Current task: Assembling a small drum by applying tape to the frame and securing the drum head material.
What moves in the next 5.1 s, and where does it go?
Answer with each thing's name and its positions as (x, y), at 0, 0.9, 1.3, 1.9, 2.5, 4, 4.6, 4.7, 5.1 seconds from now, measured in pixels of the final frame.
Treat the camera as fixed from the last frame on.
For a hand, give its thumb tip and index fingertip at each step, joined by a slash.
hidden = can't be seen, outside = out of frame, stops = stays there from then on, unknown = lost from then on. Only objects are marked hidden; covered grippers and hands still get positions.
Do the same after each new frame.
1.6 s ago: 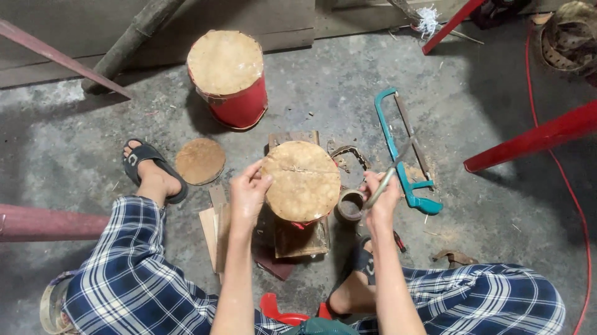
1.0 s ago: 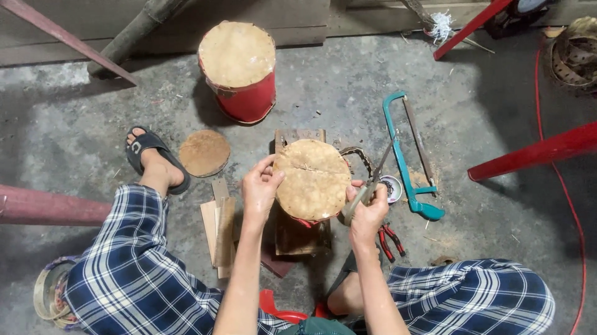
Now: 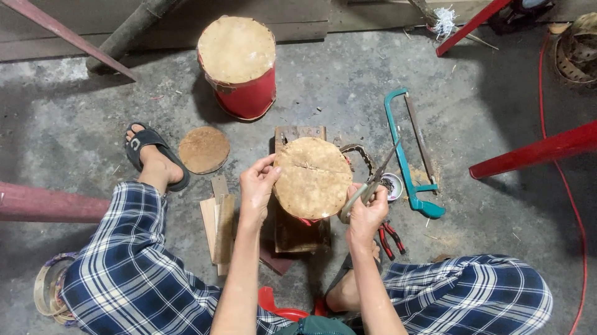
large metal scissors: (373, 179) (363, 164) (364, 161) (357, 143) (362, 146) (369, 197) (360, 193) stops
left hand: (281, 169)/(274, 155) (284, 166)/(274, 152) (295, 184)/(270, 169) (293, 187)/(269, 176) (291, 182)/(277, 168) (344, 208)/(345, 169) (341, 206)/(346, 168) stops
right hand: (350, 183)/(361, 184) (343, 168)/(356, 169) (344, 167)/(356, 167) (339, 150)/(351, 147) (342, 153)/(351, 153) (361, 200)/(358, 209) (354, 194)/(353, 204) stops

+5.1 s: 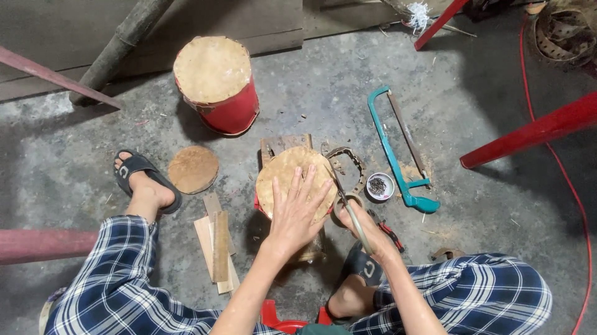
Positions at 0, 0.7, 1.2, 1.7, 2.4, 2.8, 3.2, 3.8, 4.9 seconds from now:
large metal scissors: (346, 204) (348, 203) (346, 204) (351, 185) (351, 204) (337, 235) (334, 217) (337, 217) (345, 206)
left hand: (324, 218)/(330, 182) (322, 218)/(330, 181) (333, 229)/(328, 180) (280, 196)/(247, 182) (275, 178)/(258, 149) (322, 194)/(317, 164) stops
right hand: (341, 207)/(342, 215) (341, 209)/(353, 224) (342, 209)/(339, 212) (328, 190)/(338, 190) (338, 197)/(336, 201) (326, 238)/(325, 233) (320, 222)/(324, 223) (328, 213)/(336, 236) (330, 206)/(348, 227)

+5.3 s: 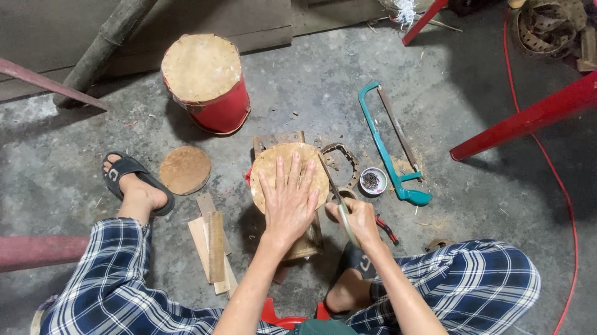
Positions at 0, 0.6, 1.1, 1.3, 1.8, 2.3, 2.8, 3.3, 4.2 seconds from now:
large metal scissors: (339, 201) (341, 191) (344, 189) (345, 190) (345, 195) (346, 195) (344, 195) (341, 189) (339, 180)
right hand: (326, 207)/(341, 222) (326, 202)/(339, 201) (334, 191)/(348, 208) (336, 195)/(345, 205) (338, 202)/(347, 213) (341, 200)/(353, 218) (342, 199)/(340, 207) (336, 191)/(345, 206) (337, 186)/(342, 199)

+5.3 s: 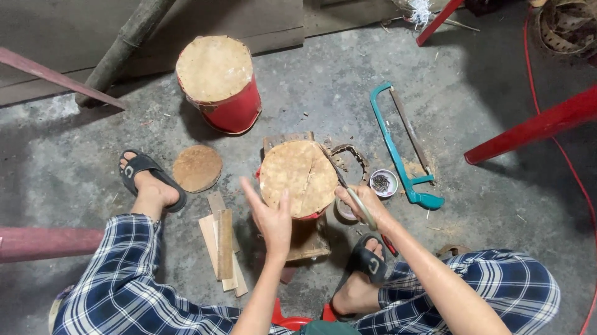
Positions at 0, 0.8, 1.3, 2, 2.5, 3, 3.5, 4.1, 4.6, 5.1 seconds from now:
large metal scissors: (347, 187) (344, 199) (345, 197) (346, 185) (350, 184) (349, 182) (345, 174) (348, 177) (344, 172) (344, 164)
left hand: (290, 193)/(247, 174) (285, 190)/(255, 159) (331, 184)/(316, 156) (330, 185)/(317, 158) stops
right hand: (338, 188)/(348, 206) (334, 197)/(344, 221) (337, 198)/(347, 219) (333, 190)/(348, 200) (341, 191)/(361, 208) (338, 189)/(356, 198) (331, 182)/(350, 193) (336, 184)/(354, 194) (334, 180)/(352, 185) (332, 172)/(355, 182)

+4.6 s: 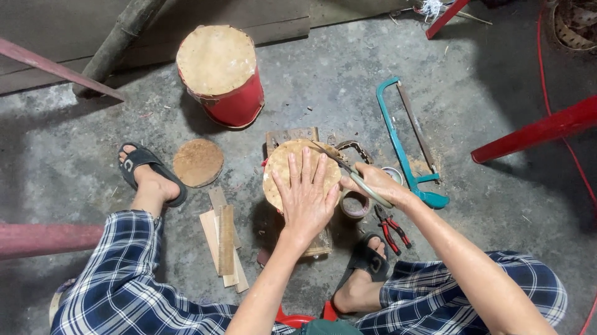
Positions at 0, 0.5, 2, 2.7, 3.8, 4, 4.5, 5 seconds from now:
large metal scissors: (350, 170) (349, 162) (347, 158) (339, 154) (339, 141) (337, 142) stops
left hand: (336, 187)/(324, 156) (339, 188)/(326, 156) (340, 188)/(327, 158) (341, 190)/(326, 159) (277, 159)/(274, 145) (274, 156)/(272, 144) (262, 165)/(265, 149) (263, 165)/(267, 150)
right hand: (339, 179)/(357, 183) (337, 171)/(360, 181) (342, 170)/(363, 175) (329, 167)/(353, 171) (323, 157)/(330, 149) stops

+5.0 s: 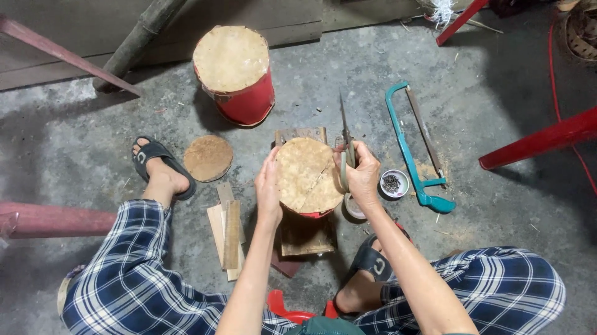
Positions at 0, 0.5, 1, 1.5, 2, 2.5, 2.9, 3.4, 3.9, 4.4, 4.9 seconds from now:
large metal scissors: (347, 142) (366, 145) (384, 158) (393, 189) (401, 204) (404, 206) (437, 230) (428, 226) (432, 222) stops
ring of trimmed hide: (360, 164) (360, 164) (360, 164) (360, 164) (360, 164) (360, 164) (360, 164) (360, 164) (360, 164) (363, 153) (409, 119)
left hand: (274, 161)/(278, 147) (267, 162)/(267, 145) (341, 180)/(334, 155) (314, 164)/(313, 141) (228, 175)/(229, 165) (243, 171)/(246, 163) (236, 168)/(239, 158) (234, 168)/(238, 159) (218, 171)/(221, 161) (202, 174)/(206, 164) (203, 175)/(207, 164)
right hand: (333, 155)/(340, 150) (349, 147)/(356, 145) (365, 158)/(373, 156) (379, 181)/(388, 180) (400, 190)/(397, 197) (402, 202)/(407, 204) (433, 226)/(445, 229) (423, 222)/(423, 228) (382, 172)/(392, 173) (380, 159)/(388, 159) (426, 137)/(424, 137)

